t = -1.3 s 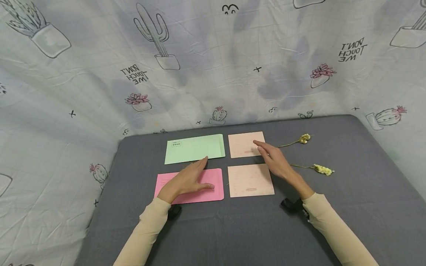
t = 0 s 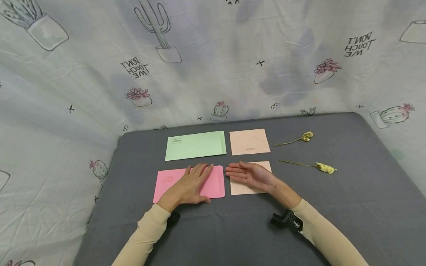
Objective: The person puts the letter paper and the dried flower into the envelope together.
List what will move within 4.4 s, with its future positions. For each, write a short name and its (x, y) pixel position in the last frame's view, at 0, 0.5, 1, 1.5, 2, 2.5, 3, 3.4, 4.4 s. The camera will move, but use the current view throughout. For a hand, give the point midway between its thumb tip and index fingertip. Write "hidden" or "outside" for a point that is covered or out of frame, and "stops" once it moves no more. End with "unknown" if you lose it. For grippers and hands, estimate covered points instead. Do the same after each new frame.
left hand: (210, 184) (214, 187) (214, 185) (215, 186) (216, 186) (216, 186) (219, 192) stops
right hand: (232, 165) (224, 175) (223, 173) (231, 174) (265, 168) (266, 170) (272, 173) (272, 167) (263, 170)

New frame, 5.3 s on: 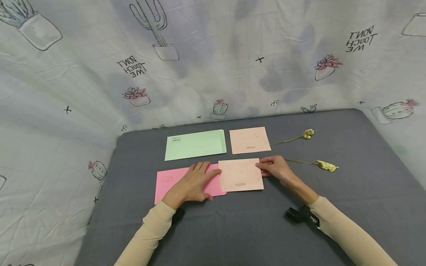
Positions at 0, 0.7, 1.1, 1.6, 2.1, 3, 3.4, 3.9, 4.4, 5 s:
peach letter paper: (240, 175) (238, 178) (239, 178) (235, 170) (235, 170) (225, 172) (222, 171) stops
left hand: (215, 186) (215, 187) (216, 187) (213, 179) stops
right hand: (256, 165) (255, 163) (260, 164) (254, 160) (252, 161) (246, 163) (238, 163) (229, 163) (223, 162) (220, 163)

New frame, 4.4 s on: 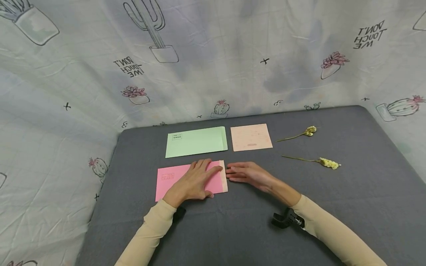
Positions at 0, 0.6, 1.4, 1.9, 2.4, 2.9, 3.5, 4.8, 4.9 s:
dried flower with long yellow head: (319, 161) (319, 161) (319, 161) (319, 161) (317, 161) (298, 160) (275, 162) (246, 166) (244, 166)
right hand: (228, 168) (225, 169) (246, 162) (319, 156) (325, 163) (307, 163) (285, 165) (256, 160) (255, 159)

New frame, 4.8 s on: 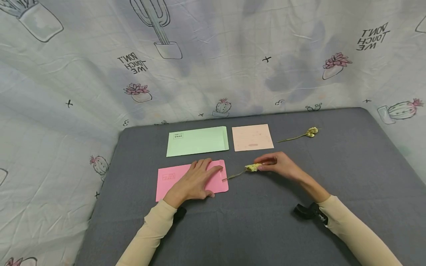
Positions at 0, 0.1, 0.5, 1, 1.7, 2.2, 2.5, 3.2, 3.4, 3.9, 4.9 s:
dried flower with long yellow head: (246, 170) (244, 170) (240, 170) (235, 172) (228, 172) (226, 172) (225, 172) (223, 174) (222, 176) hidden hidden
left hand: (217, 183) (217, 183) (217, 184) (217, 185) (216, 185) (217, 184) (217, 184) (217, 183) (217, 183) (216, 183) (223, 162)
right hand: (255, 167) (254, 166) (250, 167) (246, 169) (238, 170) (234, 170) (233, 170) (227, 170) (225, 169) (221, 169) (232, 141)

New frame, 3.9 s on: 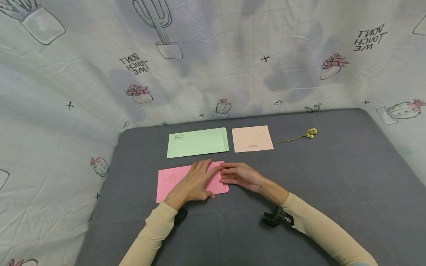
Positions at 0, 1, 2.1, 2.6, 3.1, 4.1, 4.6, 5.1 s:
peach letter paper: (252, 139) (252, 139) (252, 139) (252, 139) (252, 139) (248, 137) (245, 138) (241, 140)
left hand: (216, 183) (223, 162) (221, 142) stops
right hand: (221, 169) (232, 141) (223, 138) (254, 129) (263, 131) (265, 126) (261, 126) (256, 128)

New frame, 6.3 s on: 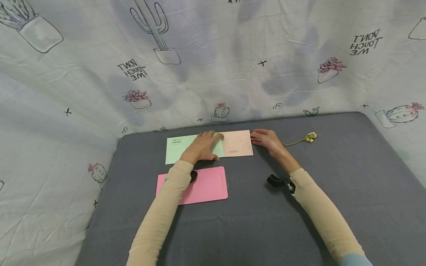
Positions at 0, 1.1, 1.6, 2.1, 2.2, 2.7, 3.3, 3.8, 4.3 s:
dried flower with round yellow head: (303, 140) (303, 140) (303, 140) (303, 140) (303, 140) (303, 140) (304, 139) (303, 138) (293, 137)
right hand: (253, 132) (237, 132) (230, 138) (224, 140) (223, 140) (256, 132) (306, 136) (310, 140) (302, 140)

